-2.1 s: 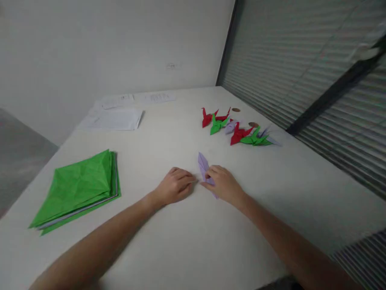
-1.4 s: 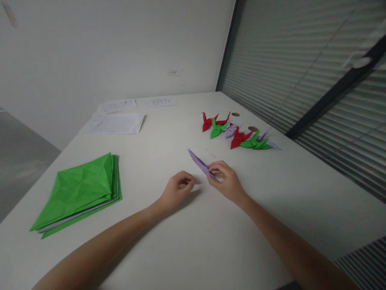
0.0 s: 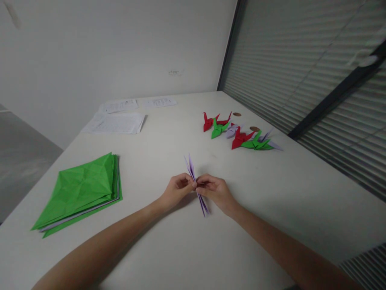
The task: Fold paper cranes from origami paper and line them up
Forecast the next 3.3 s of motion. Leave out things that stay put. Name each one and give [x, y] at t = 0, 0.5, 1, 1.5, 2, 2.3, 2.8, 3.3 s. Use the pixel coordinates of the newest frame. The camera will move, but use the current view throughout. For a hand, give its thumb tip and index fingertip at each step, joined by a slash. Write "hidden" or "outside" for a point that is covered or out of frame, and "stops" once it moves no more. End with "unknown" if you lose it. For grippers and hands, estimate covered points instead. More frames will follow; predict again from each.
right hand: [196, 190]/[198, 185] [197, 190]/[196, 185] [197, 187]/[196, 184] [197, 186]/[197, 185] [200, 182]/[200, 183] [200, 182]/[202, 177] [201, 181]/[199, 177] [203, 181]/[198, 178]

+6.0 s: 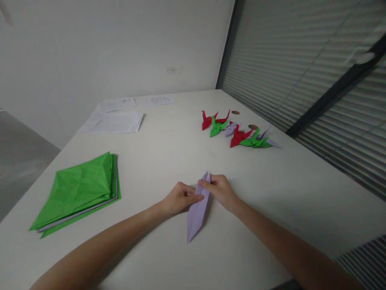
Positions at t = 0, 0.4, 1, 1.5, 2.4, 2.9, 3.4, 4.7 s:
lavender folded origami paper: [198, 206] [199, 207] [189, 184] [193, 184] [196, 180] [197, 185] [197, 188] [196, 185]
left hand: [204, 197]/[202, 205] [205, 200]/[198, 208] [190, 174]/[180, 162] [192, 175]/[192, 173] [195, 183]/[196, 177] [195, 184]/[195, 182] [197, 184]/[195, 185] [196, 181]/[190, 170]
right hand: [197, 181]/[200, 188] [202, 173]/[200, 187] [197, 186]/[188, 181] [199, 185]/[190, 183] [202, 183]/[197, 178] [201, 183]/[197, 182] [197, 181]/[201, 181] [197, 181]/[201, 173]

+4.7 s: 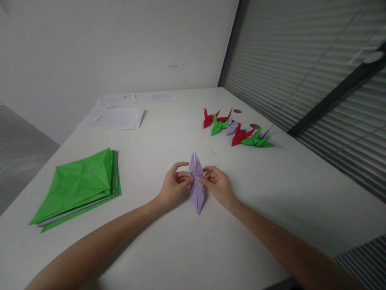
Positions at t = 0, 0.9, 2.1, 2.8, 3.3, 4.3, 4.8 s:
lavender folded origami paper: [197, 183] [198, 189] [198, 203] [200, 201] [203, 201] [191, 179] [196, 182]
left hand: [196, 179]/[191, 167] [197, 177]/[195, 186] [199, 181]/[196, 184] [194, 174]/[193, 181] [193, 174]/[193, 177] [190, 171]/[185, 170] [194, 174]/[196, 171]
right hand: [198, 179]/[201, 172] [198, 178]/[205, 184] [193, 190]/[200, 193] [190, 198]/[199, 202] [192, 197]/[203, 203] [208, 175]/[198, 164] [202, 182]/[196, 177]

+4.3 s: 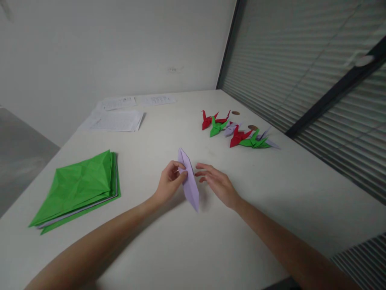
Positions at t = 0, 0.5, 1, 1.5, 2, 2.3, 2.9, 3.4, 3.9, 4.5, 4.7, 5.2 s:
lavender folded origami paper: [189, 180] [195, 183] [199, 180] [196, 170] [196, 169] [196, 171] [198, 174] [195, 178] [195, 180] stops
left hand: [189, 172]/[183, 171] [192, 175]/[195, 172] [196, 186]/[197, 182] [195, 179]/[193, 181] [197, 180]/[190, 183] [196, 177]/[191, 182] [198, 182]/[195, 171] [196, 179]/[195, 181] [197, 182]/[194, 185] [194, 179]/[191, 181] [192, 175]/[191, 180] [193, 175]/[189, 182]
right hand: [206, 176]/[197, 166] [200, 183]/[194, 178] [204, 183]/[200, 180] [198, 178]/[199, 180] [198, 178]/[202, 172] [198, 176]/[201, 172] [199, 175]/[200, 180] [196, 179]/[199, 186] [197, 178]/[203, 189] [194, 182]/[195, 188] [193, 184]/[196, 191] [190, 191]/[198, 199]

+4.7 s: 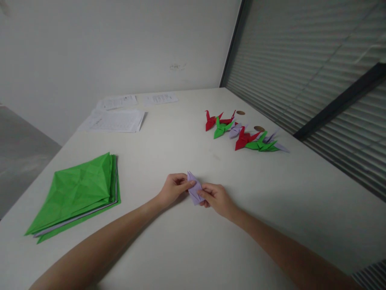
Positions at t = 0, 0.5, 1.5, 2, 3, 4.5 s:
lavender folded origami paper: [195, 188] [198, 188] [201, 179] [201, 182] [204, 195] [207, 194]
left hand: [196, 182]/[194, 186] [196, 181]/[193, 189] [205, 193]/[203, 194] [206, 195]/[204, 197] [209, 202]/[203, 212] [206, 199]/[209, 218]
right hand: [196, 191]/[200, 198] [194, 198]/[202, 207] [202, 185]/[205, 198] [203, 187]/[209, 204] [204, 188]/[209, 200] [202, 192]/[201, 198]

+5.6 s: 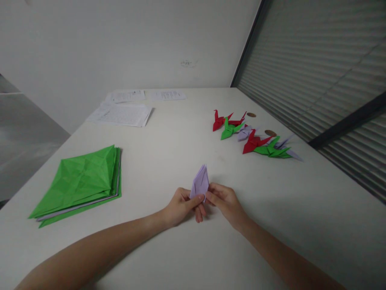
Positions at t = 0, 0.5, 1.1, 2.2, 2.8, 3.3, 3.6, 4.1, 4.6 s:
left hand: [206, 196]/[206, 210] [207, 198]/[207, 212] [201, 188]/[201, 188] [206, 199]/[202, 193] [205, 201]/[199, 195] [203, 192]/[199, 192] [202, 191]/[195, 179] [203, 193]/[195, 180] [201, 195]/[202, 191]
right hand: [204, 192]/[203, 196] [205, 191]/[211, 201] [208, 187]/[214, 196] [204, 195]/[205, 191] [205, 197]/[204, 194] [206, 191]/[206, 191] [205, 190]/[208, 176] [206, 189]/[209, 179] [203, 194]/[205, 188]

